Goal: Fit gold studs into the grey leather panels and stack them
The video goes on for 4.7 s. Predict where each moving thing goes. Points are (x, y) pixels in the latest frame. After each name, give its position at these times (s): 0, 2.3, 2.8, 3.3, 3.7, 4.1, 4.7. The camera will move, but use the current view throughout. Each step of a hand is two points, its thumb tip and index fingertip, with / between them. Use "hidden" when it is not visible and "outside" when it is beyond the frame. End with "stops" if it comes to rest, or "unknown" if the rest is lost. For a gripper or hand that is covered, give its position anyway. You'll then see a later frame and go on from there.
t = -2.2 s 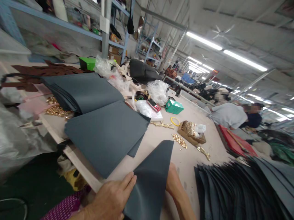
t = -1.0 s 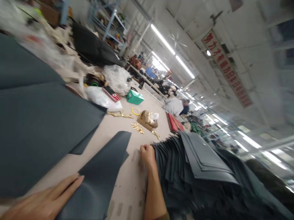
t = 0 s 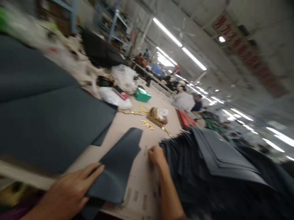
grey leather panel: (117, 169) (218, 124) (223, 153) stops
handful of gold studs: hidden hidden hidden (85, 185) (74, 174) (65, 174) outside
right hand: (152, 152)/(149, 156) (244, 132)/(243, 128) unknown

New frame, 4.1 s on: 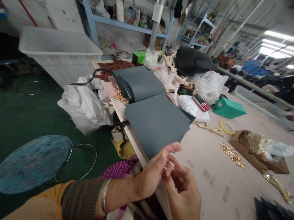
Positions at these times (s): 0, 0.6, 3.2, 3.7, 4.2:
grey leather panel: (156, 122) (156, 122) (195, 176) (196, 177) (194, 184)
handful of gold studs: (165, 169) (139, 146) hidden hidden hidden
left hand: (163, 152)/(179, 147) (131, 125)/(150, 125) (166, 186)/(182, 178) (167, 193)/(182, 178) (170, 197)/(178, 182)
right hand: (166, 174)/(170, 168) (149, 148)/(146, 146) (234, 162)/(229, 158) (227, 150)/(224, 152) (192, 172)/(191, 173)

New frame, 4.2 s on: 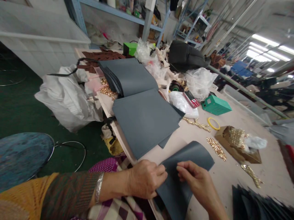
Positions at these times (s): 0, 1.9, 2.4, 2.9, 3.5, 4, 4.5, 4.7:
grey leather panel: (180, 177) hidden outside stops
grey leather panel: (145, 120) (145, 120) (145, 120) (145, 120) (145, 120) (146, 141) (147, 152) (146, 150)
handful of gold studs: hidden hidden hidden (158, 171) (114, 151) hidden hidden hidden

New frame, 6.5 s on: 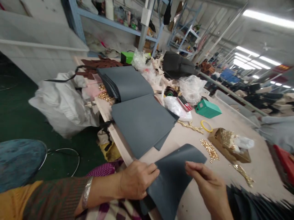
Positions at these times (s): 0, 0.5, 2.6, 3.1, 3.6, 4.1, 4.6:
handful of gold studs: hidden hidden hidden (155, 179) (155, 173) (146, 164) (140, 161)
left hand: (145, 189)/(159, 174) (152, 191)/(154, 180) unknown
right hand: (188, 167)/(188, 164) (160, 170)/(157, 173) unknown

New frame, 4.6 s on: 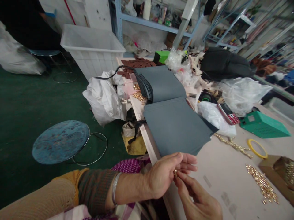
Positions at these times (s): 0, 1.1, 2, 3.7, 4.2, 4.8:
grey leather panel: (175, 126) (175, 126) (174, 160) (196, 193) (201, 196) (205, 201)
left hand: (182, 153)/(196, 161) (159, 138)/(159, 132) (153, 155)/(151, 157) (165, 190)/(188, 179) (164, 193)/(189, 186) (175, 203)/(188, 191)
right hand: (178, 182)/(176, 175) (164, 143)/(162, 142) (181, 172)/(176, 176) (217, 190)/(208, 188) (264, 197)/(256, 198) (225, 192)/(220, 189)

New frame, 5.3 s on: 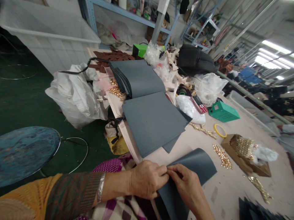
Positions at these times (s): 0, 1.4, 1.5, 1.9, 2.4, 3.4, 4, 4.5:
grey leather panel: (184, 180) (278, 214) outside hidden hidden hidden hidden hidden
grey leather panel: (154, 121) (154, 121) (154, 121) (154, 121) (154, 121) (154, 121) (156, 152) (154, 160)
handful of gold studs: hidden hidden hidden hidden (170, 184) (118, 154) hidden hidden
gold stud: hidden (242, 185) outside hidden hidden hidden hidden hidden

